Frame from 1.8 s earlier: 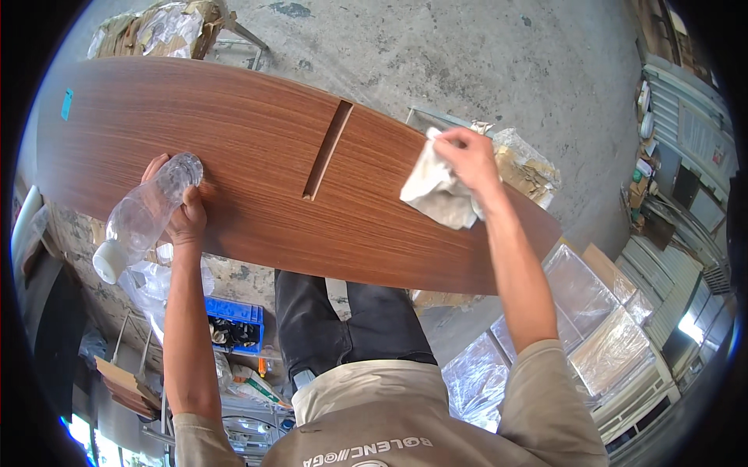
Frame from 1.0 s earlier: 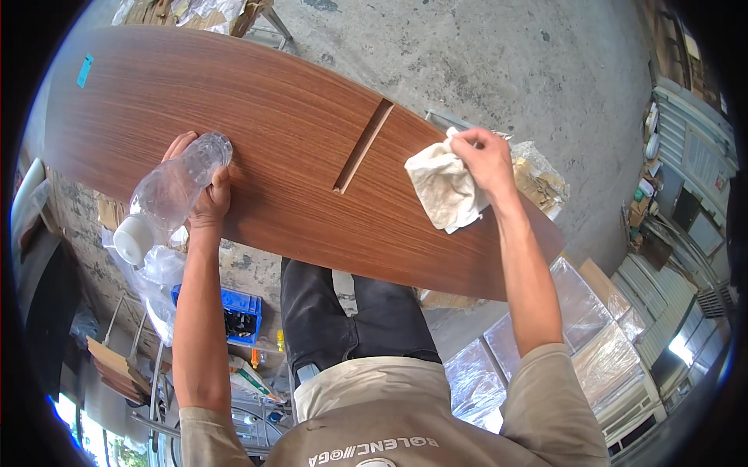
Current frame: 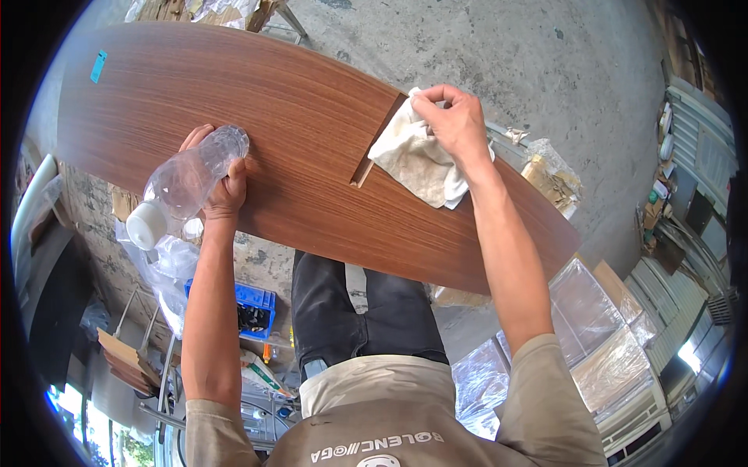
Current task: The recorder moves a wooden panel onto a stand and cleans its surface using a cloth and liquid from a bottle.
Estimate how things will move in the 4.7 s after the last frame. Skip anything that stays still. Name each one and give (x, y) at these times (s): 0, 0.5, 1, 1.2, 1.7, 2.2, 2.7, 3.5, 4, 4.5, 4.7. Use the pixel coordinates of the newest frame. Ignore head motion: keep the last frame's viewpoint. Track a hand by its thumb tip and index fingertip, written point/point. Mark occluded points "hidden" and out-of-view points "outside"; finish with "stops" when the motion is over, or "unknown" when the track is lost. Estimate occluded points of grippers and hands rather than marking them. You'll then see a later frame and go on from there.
clear plastic bottle with white cap: (187, 183) (187, 186) (186, 188) (188, 188) (189, 187) (192, 187) (186, 189) (172, 182) (172, 181) (173, 178) (167, 182)
white cleaning cloth: (418, 155) (418, 157) (423, 156) (426, 158) (427, 157) (424, 158) (437, 163) (437, 165) (439, 165) (467, 174) (433, 162)
left hand: (245, 158)/(211, 129) (244, 161)/(211, 130) (245, 160)/(211, 129) (249, 160)/(213, 130) (250, 156)/(213, 129) (246, 158)/(212, 129) (249, 158)/(213, 130) (234, 160)/(204, 129) (235, 158)/(204, 127) (234, 159)/(206, 127) (227, 165)/(200, 131)
right hand: (416, 108)/(418, 105) (419, 108)/(421, 110) (424, 110)/(427, 112) (420, 110)/(423, 110) (420, 104)/(422, 106) (421, 107)/(422, 107) (434, 115)/(436, 116) (437, 121)/(437, 119) (435, 125)/(434, 122) (458, 138)/(457, 134) (426, 120)/(427, 120)

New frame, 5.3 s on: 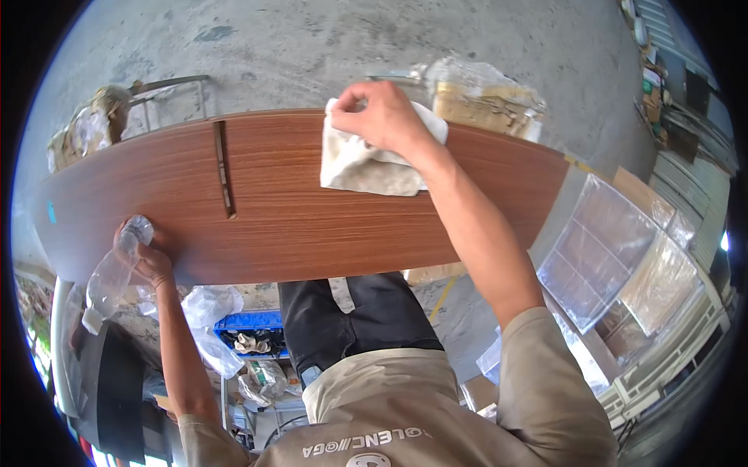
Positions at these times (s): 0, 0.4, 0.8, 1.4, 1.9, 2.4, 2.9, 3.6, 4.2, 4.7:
clear plastic bottle with white cap: (113, 273) (109, 275) (105, 278) (109, 278) (114, 271) (106, 276) (98, 282) (100, 261) (93, 281) (98, 274)
white cleaning cloth: (374, 154) (493, 170) (426, 158) (370, 152) (326, 149) (505, 169) (485, 197) (425, 142) (414, 126) (382, 122)
left hand: (137, 247)/(122, 226) (133, 249)/(118, 228) (130, 250)/(114, 232) (135, 249)/(117, 231) (142, 244)/(122, 225) (126, 251)/(114, 235) (118, 253)/(109, 237) (111, 248)/(104, 241) (113, 250)/(111, 241) (119, 245)/(113, 238)
right hand: (335, 126)/(342, 119) (476, 142)/(476, 134) (409, 133)/(411, 125) (344, 124)/(348, 116) (284, 120)/(291, 113) (494, 141)/(495, 137) (464, 197)/(485, 176) (384, 143)/(407, 110) (390, 113)/(424, 81) (357, 103)/(390, 71)

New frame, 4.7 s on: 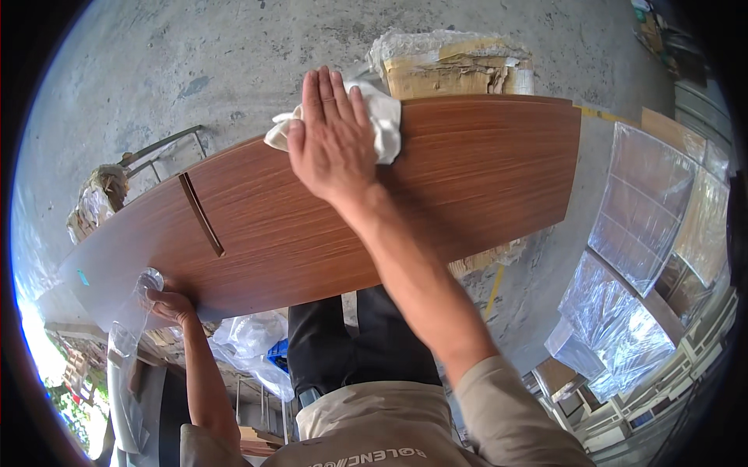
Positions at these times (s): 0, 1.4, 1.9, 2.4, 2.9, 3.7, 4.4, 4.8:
white cleaning cloth: (339, 121) (391, 148) (400, 150) (395, 153) (398, 149) (441, 153) (437, 147) (405, 145)
left hand: (146, 291)/(143, 285) (155, 286)/(144, 285) (159, 283)/(147, 279) (161, 281)/(149, 278) (159, 282)/(148, 278) (158, 284)/(149, 279) (155, 285)/(146, 281) (150, 288)/(145, 283)
right hand: (304, 112)/(331, 67) (355, 122)/(361, 105) (371, 115)/(378, 106) (364, 114)/(369, 108) (369, 114)/(375, 106) (419, 108)/(423, 103) (413, 100)/(418, 96) (385, 111)/(391, 104)

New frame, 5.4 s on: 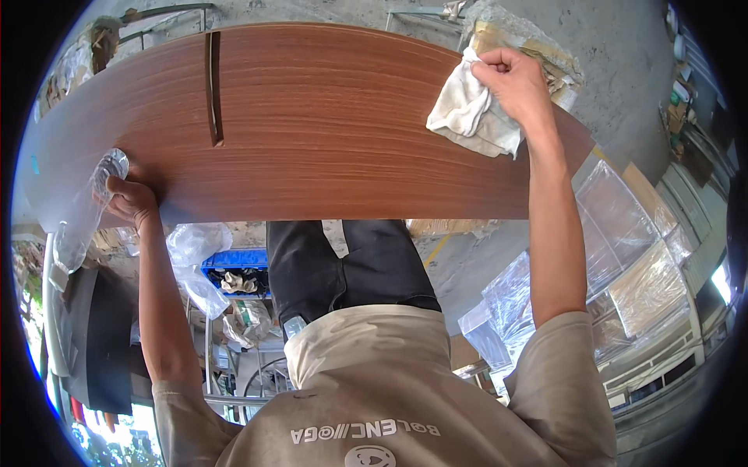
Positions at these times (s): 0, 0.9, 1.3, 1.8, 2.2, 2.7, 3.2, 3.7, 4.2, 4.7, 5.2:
clear plastic bottle with white cap: (82, 217) (84, 217) (89, 214) (87, 217) (80, 223) (79, 211) (79, 225) (80, 209) (219, 177) (385, 120) (406, 126)
white cleaning cloth: (473, 110) (467, 103) (448, 101) (445, 96) (491, 106) (503, 115) (514, 128) (527, 128) (528, 132) (492, 117) (520, 124)
left hand: (107, 178)/(103, 168) (116, 169)/(110, 159) (117, 170)/(111, 161) (117, 172)/(110, 161) (109, 178)/(105, 171) (103, 176)/(104, 171) (109, 177)/(103, 168) (100, 173)/(98, 168) (286, 144)/(255, 106) (442, 112)/(413, 83) (451, 113)/(427, 83)
right hand: (468, 66)/(473, 60) (459, 56)/(464, 49) (448, 52)/(454, 50) (454, 53)/(462, 50) (492, 74)/(494, 70) (502, 79)/(503, 73) (529, 91)/(529, 89) (546, 101)/(547, 97) (546, 101)/(547, 98) (509, 83)/(511, 80) (519, 91)/(520, 85)

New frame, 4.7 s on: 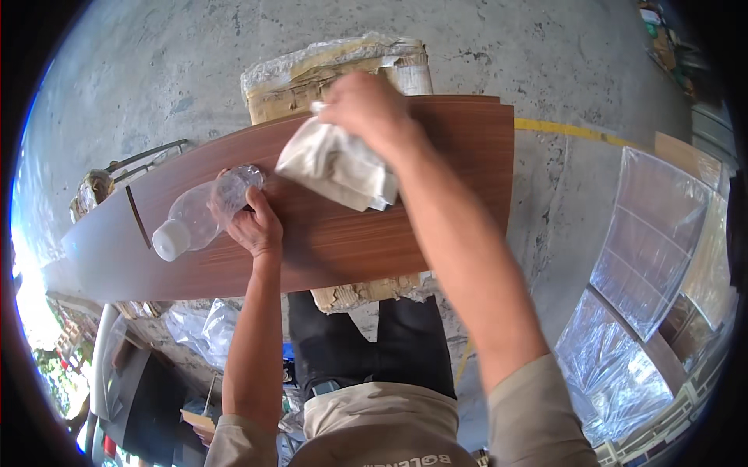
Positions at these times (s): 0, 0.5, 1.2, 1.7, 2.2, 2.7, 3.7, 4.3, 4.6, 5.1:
clear plastic bottle with white cap: (206, 210) (218, 210) (232, 209) (251, 205) (267, 199) (258, 207) (201, 212) (189, 213) (185, 206) (226, 180)
white cleaning cloth: (335, 161) (371, 149) (363, 151) (357, 150) (344, 143) (431, 149) (478, 148) (480, 174) (504, 151) (453, 219)
left hand: (254, 185)/(238, 171) (259, 181)/(236, 168) (269, 182)/(238, 171) (286, 179)/(240, 169) (286, 174)/(239, 165) (281, 177)/(239, 167) (259, 179)/(237, 169) (242, 183)/(219, 180) (243, 177)/(225, 172) (272, 177)/(237, 166)
right hand: (330, 117)/(337, 112) (339, 117)/(346, 110) (337, 119)/(346, 110) (332, 117)/(340, 110) (314, 120)/(321, 112) (422, 107)/(427, 102) (433, 150)/(457, 120) (436, 182)/(444, 146) (469, 151)/(480, 121) (430, 217)/(432, 190)

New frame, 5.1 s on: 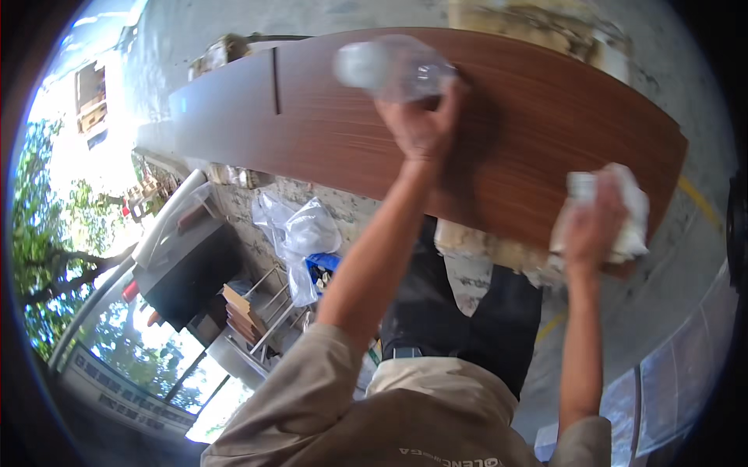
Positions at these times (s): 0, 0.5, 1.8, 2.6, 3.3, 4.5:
clear plastic bottle with white cap: (395, 69) (301, 279) (324, 277) (322, 275) (310, 269) (299, 266)
white cleaning cloth: (603, 214) (366, 151) (258, 145) (310, 152) (255, 161) (277, 169)
left hand: (449, 84)/(412, 61) (318, 249)/(294, 211) (336, 262)/(317, 250) (331, 259)/(318, 250) (318, 256)/(302, 246) (303, 247)/(291, 243)
right hand: (583, 201)/(597, 174) (344, 160)/(350, 127) (276, 163)/(252, 161) (329, 175)/(302, 160) (252, 163)/(253, 155) (266, 160)/(272, 156)

